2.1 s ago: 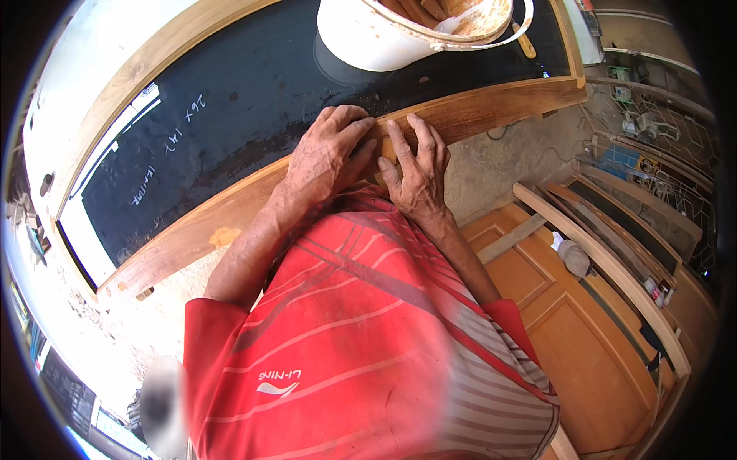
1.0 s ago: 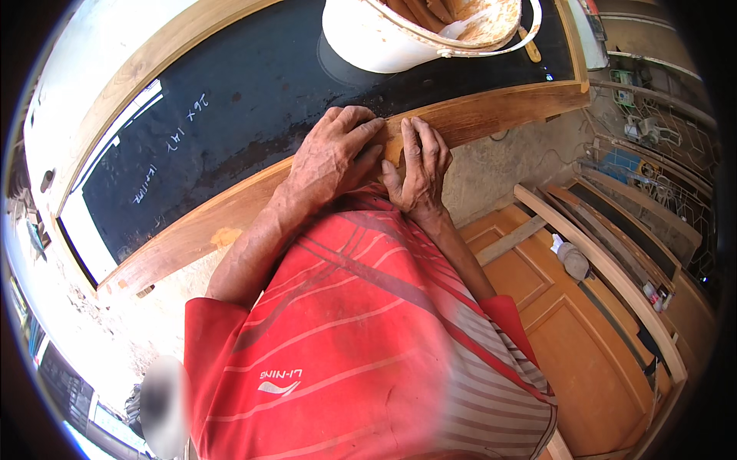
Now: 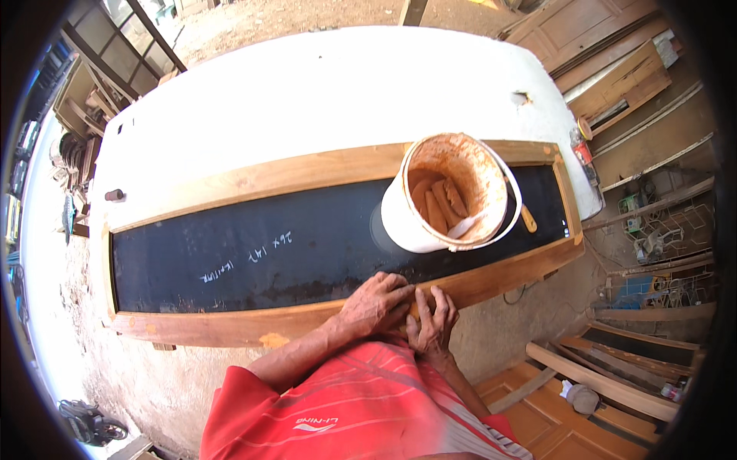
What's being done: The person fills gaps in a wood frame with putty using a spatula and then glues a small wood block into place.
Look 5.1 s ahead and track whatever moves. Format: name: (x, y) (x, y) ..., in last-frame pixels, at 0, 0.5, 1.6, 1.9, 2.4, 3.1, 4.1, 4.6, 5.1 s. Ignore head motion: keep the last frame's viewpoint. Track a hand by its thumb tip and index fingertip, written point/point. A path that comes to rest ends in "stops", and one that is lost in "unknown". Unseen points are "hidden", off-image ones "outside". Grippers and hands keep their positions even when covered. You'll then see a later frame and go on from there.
left hand: (403, 316)/(408, 302) (402, 323)/(411, 302) (410, 308)/(418, 287) (409, 309)/(417, 285) (403, 319)/(415, 287) (403, 303)/(410, 287) (406, 304)/(412, 286) (403, 305)/(409, 287) (403, 308)/(407, 290)
right hand: (407, 318)/(419, 291) (404, 315)/(418, 288) (412, 310)/(425, 286) (414, 308)/(425, 284) (412, 312)/(425, 286) (407, 320)/(421, 292) (404, 319)/(419, 289) (492, 249)/(504, 237) (490, 265)/(496, 253)

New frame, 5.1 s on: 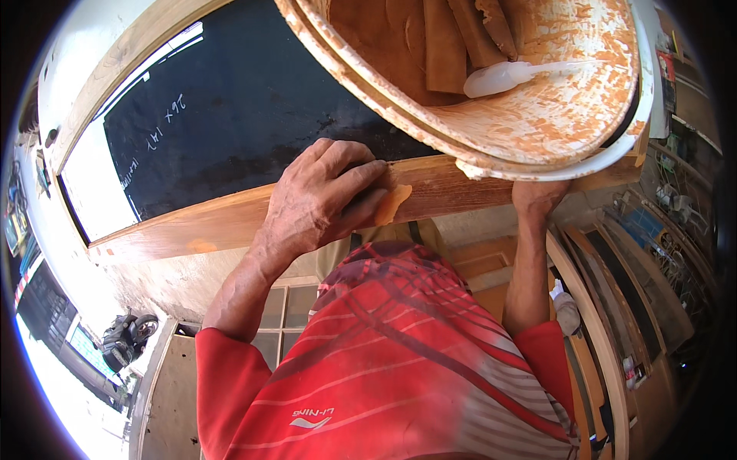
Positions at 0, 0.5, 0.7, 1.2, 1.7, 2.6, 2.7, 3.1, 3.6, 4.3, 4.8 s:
small white glue bottle with a long nozzle: (503, 77) (503, 77) (503, 77) (503, 77) (503, 77) (594, 352) (482, 360) (454, 260) (482, 225) (543, 117) (543, 121)
left hand: (375, 196)/(382, 168) (375, 190)/(382, 167) (375, 185)/(381, 167) (352, 150)/(357, 134) (369, 160)/(368, 141) (400, 282)/(353, 139) (441, 331)/(440, 233) (443, 281)/(449, 254) (413, 256)/(425, 221) (444, 16)/outside (449, 19)/outside
right hand: (526, 142)/(540, 128) (519, 152)/(538, 137) (525, 139)/(536, 127) (529, 126)/(538, 117) unknown

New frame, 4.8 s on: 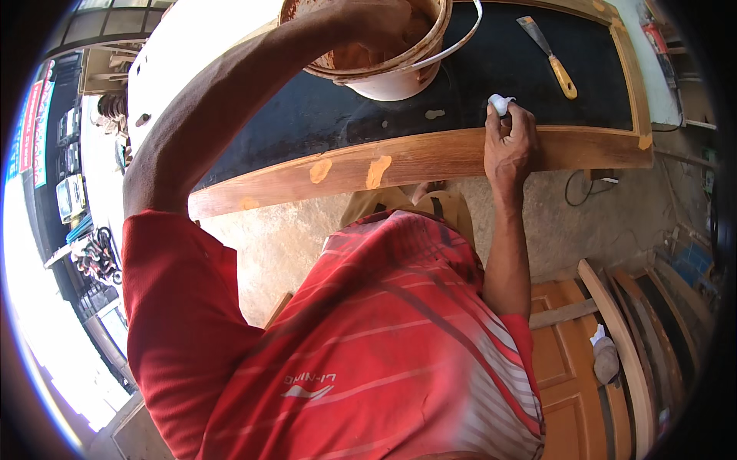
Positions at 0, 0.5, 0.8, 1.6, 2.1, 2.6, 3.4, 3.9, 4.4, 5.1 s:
small flat wood block: hidden hidden (277, 116) (356, 128) (382, 135) (387, 137) (387, 135) (387, 134) (386, 134) (396, 137)
left hand: (405, 44)/(395, 29) outside (259, 83)/(269, 78) (342, 137)/(345, 122) (367, 136)/(373, 126) (371, 138)/(379, 125) (366, 148)/(376, 124) (365, 142)/(374, 123) (367, 142)/(375, 127) (385, 155)/(381, 142)
right hand: (491, 108)/(503, 104) (500, 119)/(524, 105) (452, 164)/(471, 141) (380, 130)/(379, 120) (410, 133)/(408, 113) (413, 141)/(415, 118) (411, 143)/(414, 118) (410, 141)/(412, 116) (336, 39)/(341, 21) (408, 40)/(409, 39)

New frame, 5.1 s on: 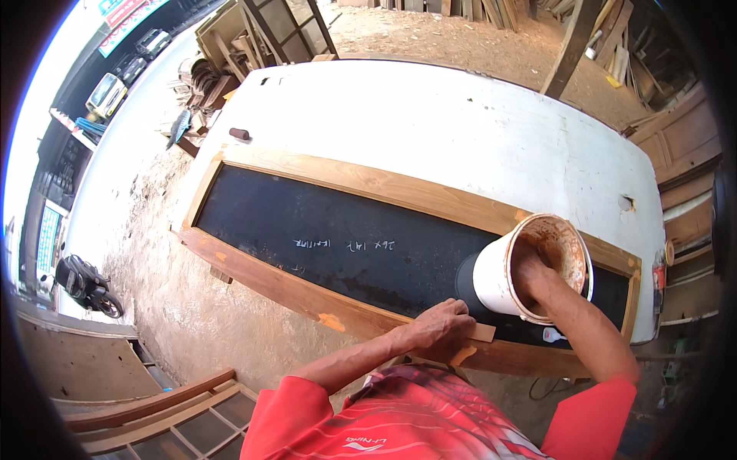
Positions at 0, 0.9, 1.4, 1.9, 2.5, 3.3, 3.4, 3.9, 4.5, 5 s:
putty knife with a yellow handle: (583, 303) (583, 303) (583, 303) (583, 303) (583, 303) (583, 303) (583, 303) (586, 303) (590, 336) (457, 390)
left hand: (464, 341)/(465, 330) (452, 328)/(466, 318) (457, 333)/(469, 324) (459, 332)/(470, 323) (459, 332)/(471, 325) (459, 331)/(470, 325) (457, 329)/(471, 324) (451, 326)/(470, 315) (446, 328)/(464, 316) (454, 325)/(468, 316)
right hand: (512, 262)/(510, 260) (496, 343)/(500, 339) (471, 354)/(474, 344) (465, 357)/(472, 341) (463, 356)/(470, 337) (481, 336)/(490, 325) (480, 337)/(490, 327) (594, 317)/(602, 312) (589, 342)/(590, 330) (455, 401)/(462, 385)

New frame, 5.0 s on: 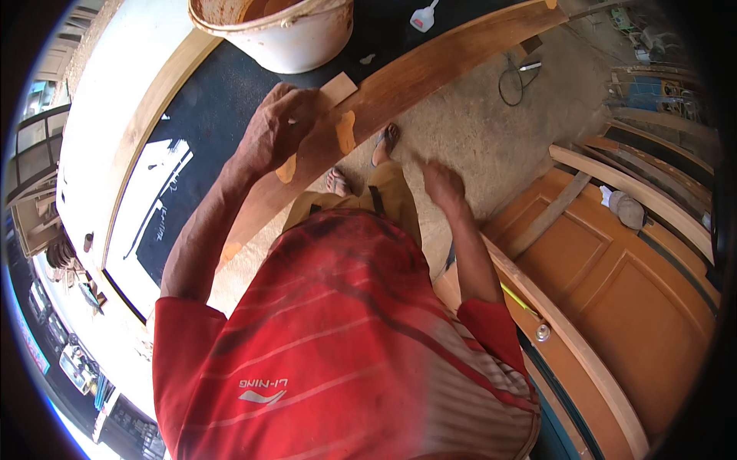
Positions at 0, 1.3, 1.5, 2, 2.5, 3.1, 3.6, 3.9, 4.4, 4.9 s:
putty knife with a yellow handle: (421, 162) (415, 125) (375, 139) (358, 136) (360, 138) (353, 137) stops
right hand: (432, 174)/(422, 154) (419, 143)/(420, 114) (380, 161)/(373, 129) (363, 160)/(354, 133) (365, 164)/(358, 136) (361, 162)/(352, 133) stops

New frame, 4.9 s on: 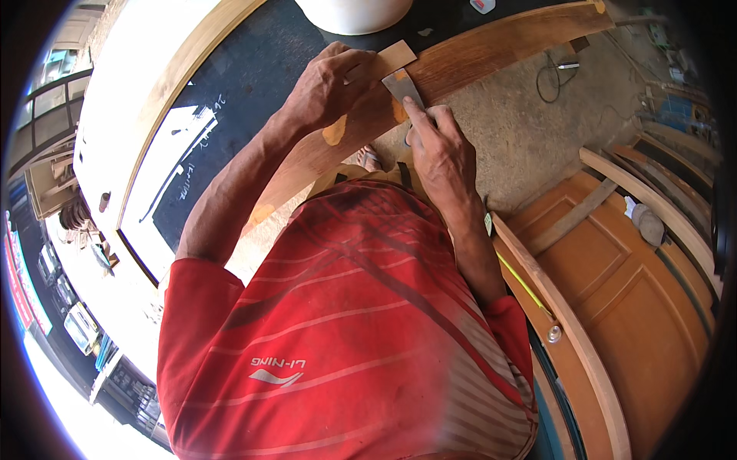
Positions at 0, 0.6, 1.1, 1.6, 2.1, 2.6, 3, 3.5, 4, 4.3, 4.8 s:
small white glue bottle with a long nozzle: (483, 5) (483, 5) (483, 5) (483, 5) (483, 5) (483, 5) (483, 5) (483, 5) (500, 19) (493, 82) (478, 121)
putty knife with a yellow handle: (411, 102) (416, 97) (408, 96) (421, 101) (408, 106) (416, 115) (451, 102) (514, 8) (517, 12) stops
right hand: (417, 132)/(408, 100) (417, 125)/(414, 91) (410, 121)/(405, 92) (421, 129)/(418, 96) (410, 132)/(406, 101) (421, 139)/(418, 111) (457, 128)/(459, 97) (494, 16)/(512, 1) (488, 28)/(494, 20) (482, 93)/(480, 67) (476, 129)/(471, 113)

